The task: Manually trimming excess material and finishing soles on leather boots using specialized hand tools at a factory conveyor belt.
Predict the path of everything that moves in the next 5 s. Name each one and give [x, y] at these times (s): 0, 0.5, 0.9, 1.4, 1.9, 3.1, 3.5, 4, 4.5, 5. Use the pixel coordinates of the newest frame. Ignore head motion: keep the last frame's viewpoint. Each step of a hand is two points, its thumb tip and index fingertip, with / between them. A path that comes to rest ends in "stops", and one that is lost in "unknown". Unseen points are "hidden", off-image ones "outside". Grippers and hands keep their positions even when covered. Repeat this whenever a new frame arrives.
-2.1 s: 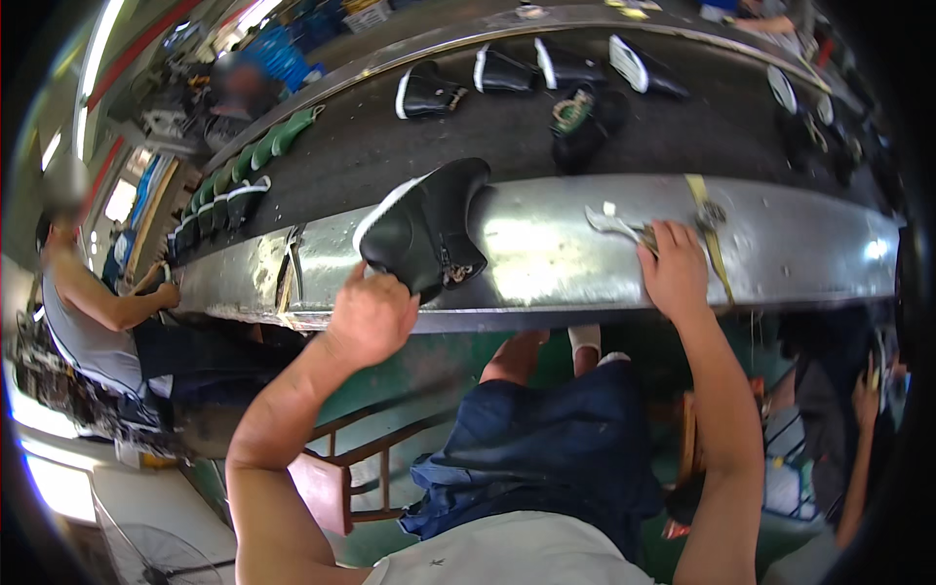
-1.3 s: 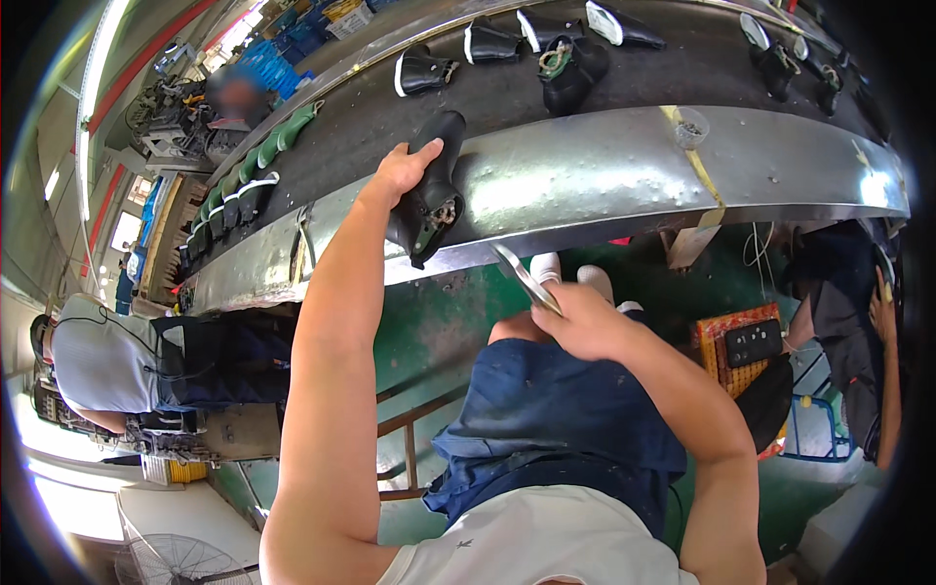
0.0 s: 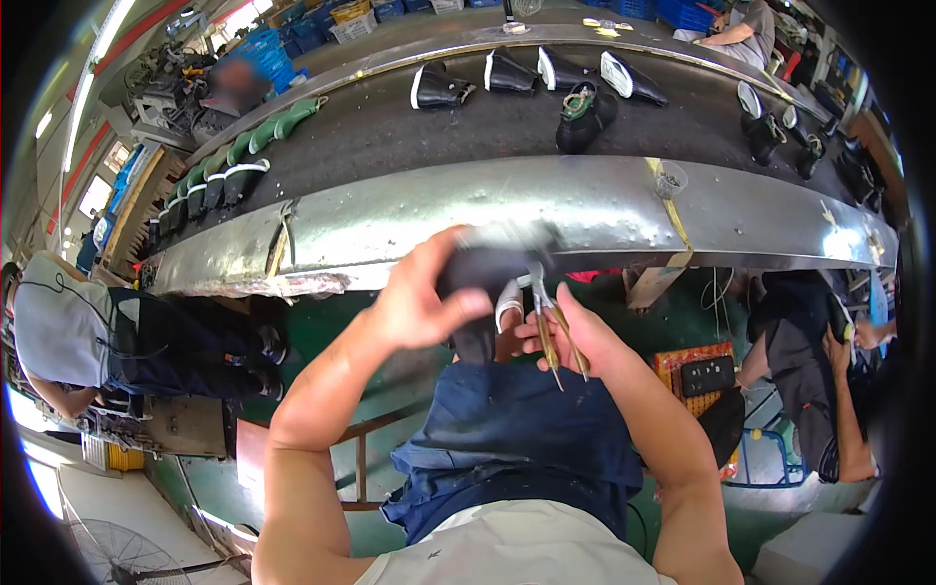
black leather ankle boot: [490, 275] [476, 388] [483, 403] [495, 402] [497, 401] [536, 407] [550, 401] [559, 405] [547, 388] [548, 387]
metal lasting pliers: [550, 319] [508, 359] [548, 390] [532, 390] [534, 406] [574, 433] [617, 421] [575, 419] [553, 427] [572, 391]
left hand: [480, 303]/[470, 235] [476, 376]/[450, 326] [480, 386]/[470, 344] [489, 376]/[487, 346] [497, 384]/[494, 350] [507, 435]/[506, 386] [539, 440]/[513, 390] [547, 437]/[516, 396] [510, 389]/[514, 386] [530, 396]/[518, 375]
right hand: [555, 285]/[521, 317] [489, 398]/[496, 366] [537, 415]/[534, 405] [533, 415]/[533, 416] [539, 430]/[546, 417] [559, 432]/[554, 415] [609, 446]/[605, 434] [598, 439]/[597, 419] [563, 446]/[570, 432] [584, 406]/[585, 390]

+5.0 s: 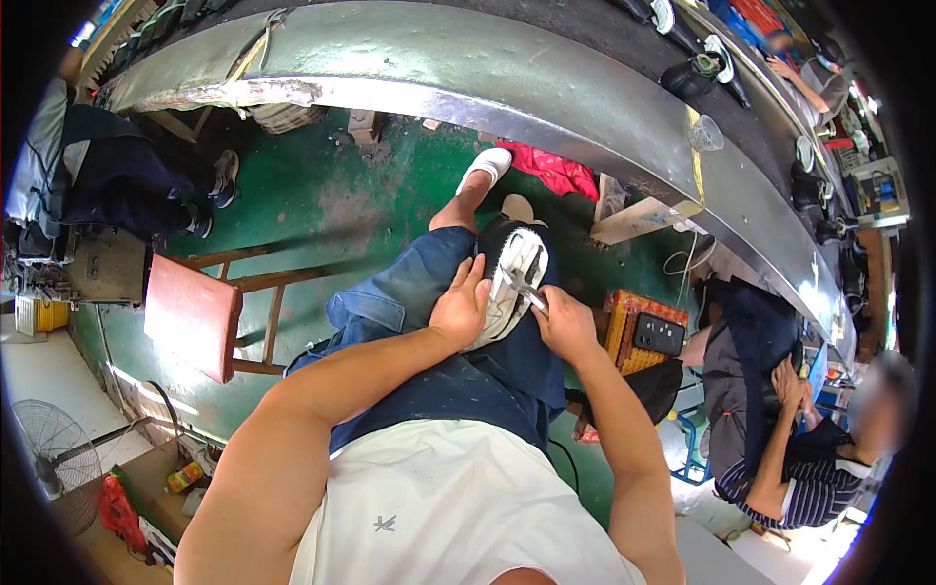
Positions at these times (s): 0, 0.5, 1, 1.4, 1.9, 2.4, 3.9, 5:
black leather ankle boot: [506, 281] [506, 279] [511, 285] [510, 286] [517, 239] [509, 294] [518, 285] [523, 282]
metal lasting pliers: [529, 294] [566, 297] [536, 293] [520, 306] [567, 336] [564, 337] [546, 308] [541, 312]
left hand: [484, 284]/[476, 257] [496, 300]/[514, 270] [489, 310]/[511, 280] [486, 318]/[478, 254] [475, 270]/[515, 208] [532, 239]/[528, 257] [514, 296]/[504, 242] [509, 294]/[531, 257]
right hand: [537, 315]/[544, 298] [562, 315]/[564, 322] [536, 301]/[549, 311] [522, 326]/[533, 334] [553, 351]/[548, 343] [551, 360]/[550, 350] [557, 333]/[565, 302] [541, 330]/[528, 338]

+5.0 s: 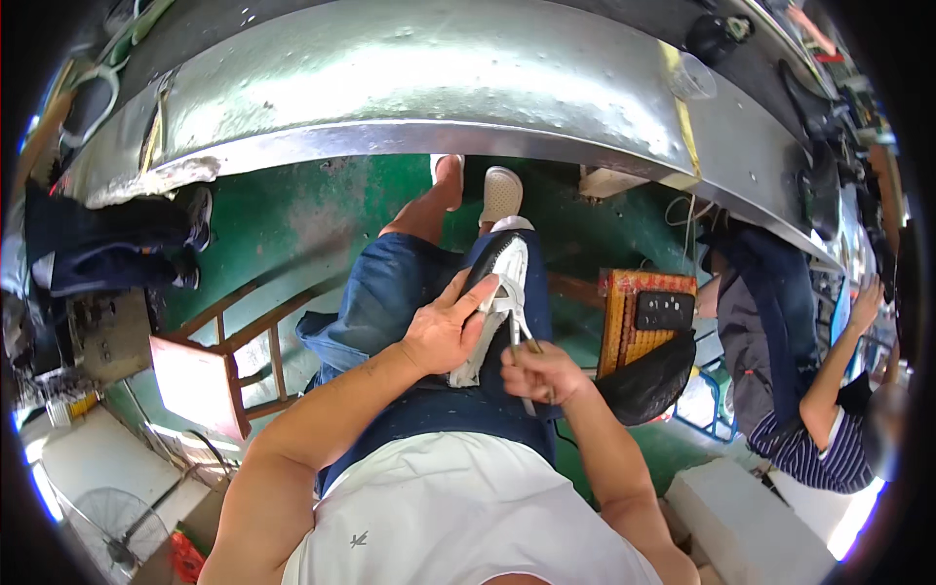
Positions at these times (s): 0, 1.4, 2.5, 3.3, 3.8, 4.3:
black leather ankle boot: [491, 304] [491, 302] [497, 304] [482, 291] [465, 168] [438, 116]
metal lasting pliers: [519, 329] [516, 287] [517, 366] [535, 327] [545, 330] [514, 361]
left hand: [479, 319]/[494, 276] [483, 309]/[457, 261] [491, 317]/[471, 265] [482, 302]/[460, 264] [381, 156]/[465, 155] [357, 102]/[463, 112]
right hand: [522, 349]/[509, 359] [523, 319]/[530, 321] [519, 393]/[531, 395] [535, 352]/[526, 360] [536, 355]/[534, 360] [519, 387]/[534, 359]

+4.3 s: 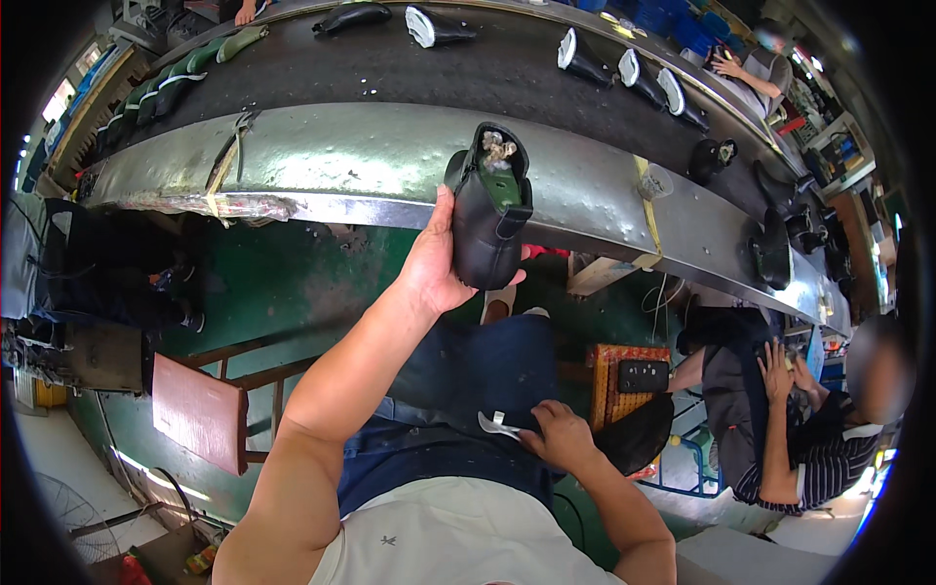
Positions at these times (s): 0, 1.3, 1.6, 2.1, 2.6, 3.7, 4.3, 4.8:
black leather ankle boot: [488, 208] [542, 74] stops
metal lasting pliers: [512, 430] [522, 408] [522, 408] [522, 408] [522, 408] [529, 411] [452, 370] [464, 365]
black leather ankle boot: [439, 29] [453, 24] [454, 29] [469, 76] [443, 134] [423, 367] [373, 365] [379, 364]
left hand: [439, 188]/[506, 207] [447, 34]/[427, 41] [435, 29]/[429, 36] [432, 129]/[436, 69] [414, 180]/[391, 154] [429, 347]/[431, 294] [380, 336]/[381, 300] [381, 344]/[389, 303]
right hand: [524, 435]/[536, 413] [596, 232]/[611, 209] [595, 233]/[609, 211] [591, 222]/[606, 199] [550, 307]/[565, 281] [519, 442]/[514, 437] [430, 392]/[426, 393] [446, 377]/[450, 362]

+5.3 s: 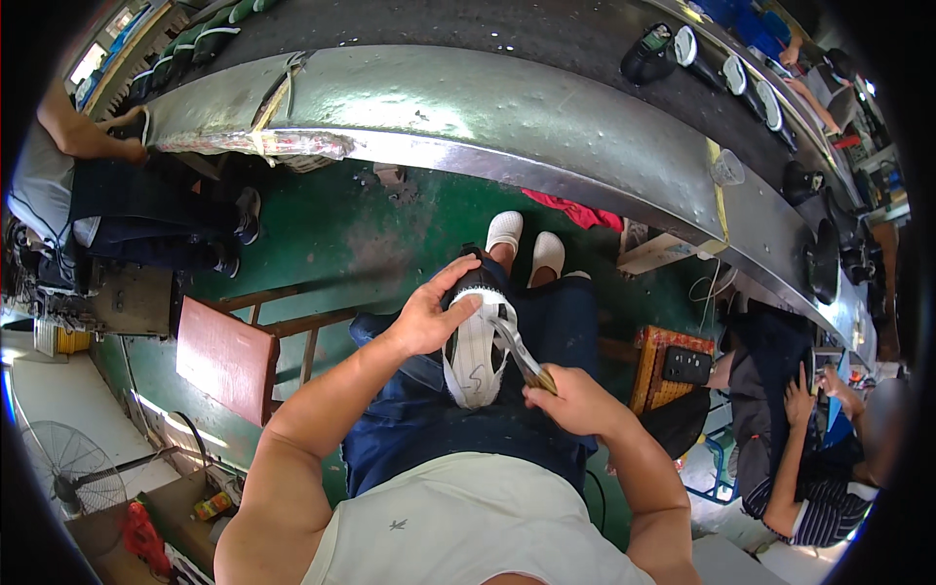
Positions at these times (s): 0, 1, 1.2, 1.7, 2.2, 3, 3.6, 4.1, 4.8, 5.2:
metal lasting pliers: [525, 358] [560, 367] [593, 354] [567, 362] [539, 359] [575, 347] [551, 343] [589, 365] [581, 391] [576, 372]
black leather ankle boot: [477, 339] [528, 341] [548, 343] [553, 345] [532, 334] [543, 333] [539, 334] [557, 313] [550, 339] [558, 343]
left hand: [478, 303]/[479, 264] [488, 371]/[496, 311] [529, 377]/[517, 318] [538, 376]/[518, 321] [500, 304]/[504, 315] [532, 339]/[541, 304] [521, 349]/[505, 312] [516, 354]/[531, 291] [544, 297]/[549, 306] [535, 325]/[537, 313]
right hand: [528, 391]/[533, 382] [543, 377]/[538, 352] [581, 376]/[577, 365] [598, 390]/[596, 369] [548, 389]/[553, 374] [581, 370]/[584, 370] [565, 349]/[572, 358] [593, 374]/[581, 384] [590, 420]/[590, 405] [601, 394]/[606, 380]

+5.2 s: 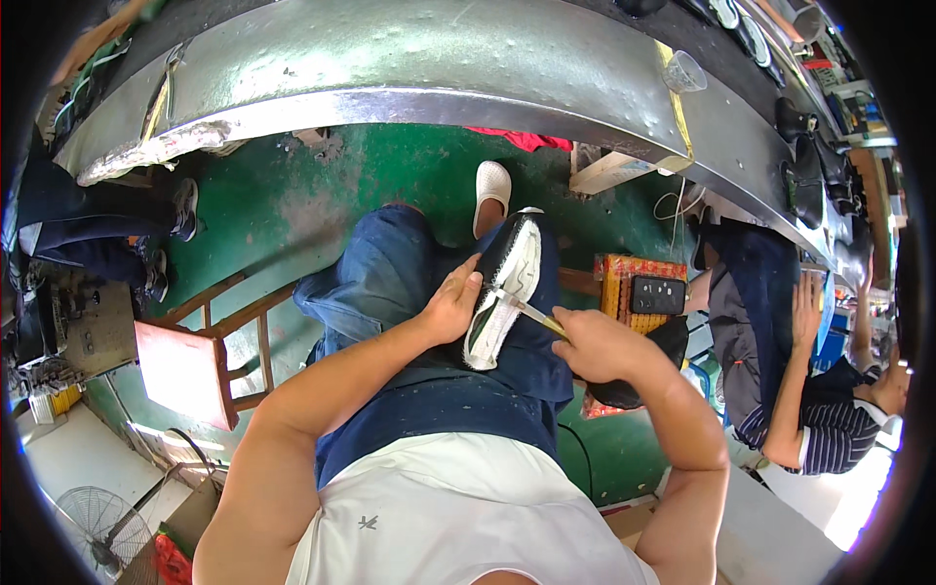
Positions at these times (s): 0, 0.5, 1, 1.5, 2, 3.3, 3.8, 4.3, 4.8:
metal lasting pliers: [532, 313] [532, 298] [539, 314] [544, 292] [562, 285] [506, 328] [520, 328] [506, 330] [533, 362]
left hand: [471, 273]/[475, 257] [475, 281]/[468, 249] [499, 308]/[484, 240] [502, 292]/[481, 234] [498, 280]/[512, 245] [502, 286]/[488, 236] [505, 287]/[491, 239] [499, 287]/[487, 237] [491, 325]/[470, 262]
right hand: [555, 346]/[560, 327] [555, 312]/[558, 301] [552, 333]/[546, 310] [542, 321]/[547, 319] [561, 299]/[551, 310] [530, 357]/[536, 331] [532, 356]/[536, 338] [523, 349]/[529, 336] [536, 383]/[543, 393]

